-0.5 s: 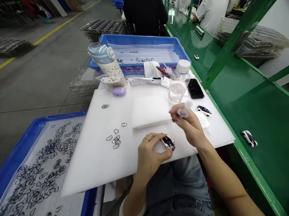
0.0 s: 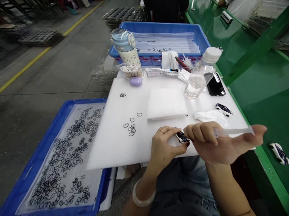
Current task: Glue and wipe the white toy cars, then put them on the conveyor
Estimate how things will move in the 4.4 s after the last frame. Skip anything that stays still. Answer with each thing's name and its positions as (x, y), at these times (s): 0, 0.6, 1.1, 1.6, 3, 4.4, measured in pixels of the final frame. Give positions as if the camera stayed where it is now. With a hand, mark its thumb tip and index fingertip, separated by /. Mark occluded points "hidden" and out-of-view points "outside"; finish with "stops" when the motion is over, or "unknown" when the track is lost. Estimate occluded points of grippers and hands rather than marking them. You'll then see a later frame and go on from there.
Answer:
clear glue syringe: (228, 131) (215, 128) (216, 130) (216, 132) (169, 100) (169, 100)
black and yellow tweezers: hidden hidden hidden hidden (194, 105) (206, 105)
right hand: (267, 123)/(216, 143) (248, 116)/(209, 137) (248, 119)/(210, 139) (249, 126)/(210, 142) (207, 108)/(206, 111) (205, 109)/(202, 103)

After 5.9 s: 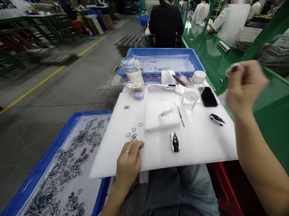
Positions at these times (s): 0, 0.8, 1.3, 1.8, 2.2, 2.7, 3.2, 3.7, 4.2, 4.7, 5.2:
white wiping cloth: (228, 81) (235, 89) (211, 73) (193, 141) (171, 149) (182, 152) (188, 159) (217, 108) (219, 100) (191, 142) (183, 145)
clear plastic bottle with white cap: (193, 91) (273, 62) (200, 93) (197, 93) stops
small black-rimmed window piece: (142, 146) (150, 149) (149, 150) (165, 148) (166, 150) (172, 145) (173, 146) (174, 147) (172, 145) (169, 148) (168, 149)
left hand: (136, 147)/(143, 145) (151, 148)/(148, 148) (148, 150)/(151, 149) (164, 147)/(169, 145) (167, 149)/(169, 147) (171, 142)/(170, 141) (189, 165)/(190, 150) (175, 147)/(174, 143) (173, 147)/(171, 141) (169, 150)/(170, 147) (170, 150)/(170, 148)
right hand: (222, 88)/(224, 83) (252, 80)/(254, 72) (209, 78)/(211, 70) (202, 138)/(201, 143) (174, 151)/(166, 147) (172, 148)/(170, 149) (189, 163)/(184, 163) (216, 107)/(212, 108) (218, 98)/(214, 99) (190, 141)/(186, 140) (182, 150)/(176, 148)

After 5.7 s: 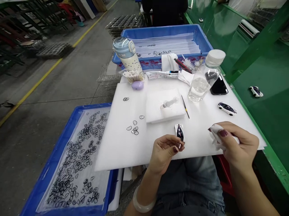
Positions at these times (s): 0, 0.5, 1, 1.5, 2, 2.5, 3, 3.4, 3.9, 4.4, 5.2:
white toy car: (179, 133) (179, 133) (180, 134) (183, 139) (185, 141) (196, 133) outside outside outside outside hidden
white toy car: (256, 92) (256, 92) (256, 92) (256, 92) (256, 92) (256, 92) (256, 92) (283, 102) (184, 144) (189, 145) (184, 138)
clear glue syringe: (170, 103) (170, 103) (170, 103) (170, 103) (170, 103) (170, 103) (170, 103) (170, 103) (170, 103) (168, 104) (228, 129)
white wiping cloth: (217, 134) (194, 139) (193, 138) (204, 140) (198, 150) (219, 117) stops
small black-rimmed window piece: (179, 146) (183, 138) hidden hidden hidden hidden hidden hidden hidden hidden hidden
left hand: (181, 146)/(180, 142) (182, 139)/(184, 134) (178, 138)/(181, 131) (183, 145)/(191, 133) (178, 141)/(185, 134) (169, 137)/(179, 130) (170, 131)/(171, 126) (175, 137)/(177, 126) (172, 150)/(179, 142) (181, 148)/(187, 136) (183, 141)/(184, 132)
right hand: (217, 131)/(214, 131) (188, 136)/(186, 136) (186, 134)/(185, 137) (202, 138)/(198, 136) (189, 150)/(185, 149) (199, 135)/(200, 121) (284, 123)/outside (243, 116)/(251, 103) (182, 118)/(180, 111) (164, 113)/(159, 105) (268, 117)/(218, 139)

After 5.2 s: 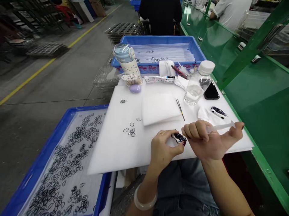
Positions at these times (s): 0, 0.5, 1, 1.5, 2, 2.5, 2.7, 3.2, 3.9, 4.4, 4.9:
clear glue syringe: (216, 128) (209, 128) (210, 129) (211, 130) (208, 135) (162, 106) stops
white wiping cloth: (208, 116) (208, 116) (208, 116) (208, 116) (208, 116) (208, 116) (208, 116) (208, 123) (220, 127) (282, 135) (207, 146)
left hand: (178, 142)/(179, 133) (179, 142)/(179, 134) (179, 142)/(180, 134) (179, 142)/(179, 134) (179, 142)/(179, 134) (173, 142)/(171, 130) (166, 132)/(163, 126) (128, 135)/(129, 133) (134, 134)/(136, 131) (138, 140)/(140, 138) (139, 136)/(138, 136)
right hand: (246, 117)/(208, 138) (231, 119)/(204, 139) (233, 121)/(204, 140) (235, 123)/(206, 141) (244, 132)/(205, 145) (198, 100)/(194, 104) (202, 107)/(204, 111) (207, 110)/(209, 117) (221, 114)/(222, 125) outside (199, 145)/(203, 150)

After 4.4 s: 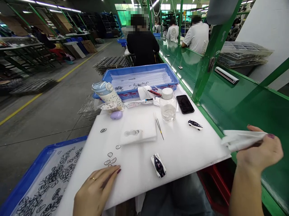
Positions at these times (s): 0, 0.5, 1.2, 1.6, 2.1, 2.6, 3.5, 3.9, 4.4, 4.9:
white wiping cloth: (242, 140) (182, 165) (172, 166) (146, 166) (141, 167) (146, 166) (165, 160) (171, 154) (174, 156) (174, 156)
small black-rimmed window piece: hidden (118, 165) (144, 168) (144, 169) (142, 173) (144, 172) (143, 172) (146, 173) (146, 174) (144, 177)
left hand: (115, 172)/(119, 169) (115, 167)/(117, 166) (142, 169)/(146, 164) (141, 171)/(146, 166) (142, 173)/(146, 169) (143, 171)/(146, 167) (143, 171)/(146, 168) (144, 174)/(147, 170) (145, 175)/(148, 171) (145, 175)/(145, 170)
right hand: (259, 134)/(255, 140) (175, 165)/(181, 169) (163, 170)/(173, 172) (157, 166)/(152, 167) (156, 169)/(149, 169) (157, 170)/(151, 170) (170, 162)/(165, 164) (172, 152)/(171, 159) stops

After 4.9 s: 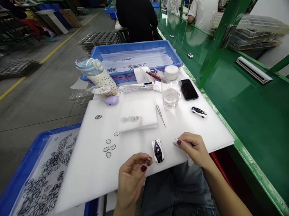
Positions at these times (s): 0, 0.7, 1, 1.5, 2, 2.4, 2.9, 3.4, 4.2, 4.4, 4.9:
white toy car: (158, 151) (155, 147) (154, 150) (153, 152) (151, 154) (151, 153) (148, 154) (162, 145) outside stops
white toy car: (199, 112) (199, 112) (199, 112) (199, 112) (199, 112) (199, 112) (199, 112) (199, 112) (173, 124) (144, 151) (156, 155)
clear glue syringe: (131, 119) (131, 119) (131, 119) (131, 119) (131, 119) (131, 119) (131, 119) (131, 119) (131, 119) (131, 119) (140, 107)
white wiping cloth: (178, 143) (173, 148) (172, 147) (172, 146) (169, 150) (178, 134) (176, 129) stops
small black-rimmed window piece: (147, 163) (160, 152) hidden hidden hidden hidden hidden hidden hidden hidden hidden
left hand: (147, 161)/(147, 156) (158, 154)/(158, 149) (156, 155)/(155, 147) (158, 161)/(162, 142) (157, 153)/(157, 144) (156, 152)/(158, 143) (155, 150)/(158, 143) (151, 151)/(147, 133) (152, 150)/(146, 132) (145, 157)/(141, 141) (153, 161)/(155, 147)
right hand: (178, 140)/(176, 146) (163, 148)/(163, 148) (161, 148)/(163, 148) (164, 147)/(164, 146) (167, 156)/(160, 152) (173, 142)/(169, 134) (163, 152)/(161, 150) (177, 141)/(175, 125) (178, 131)/(176, 120) (150, 145)/(143, 138) (132, 119)/(136, 123)

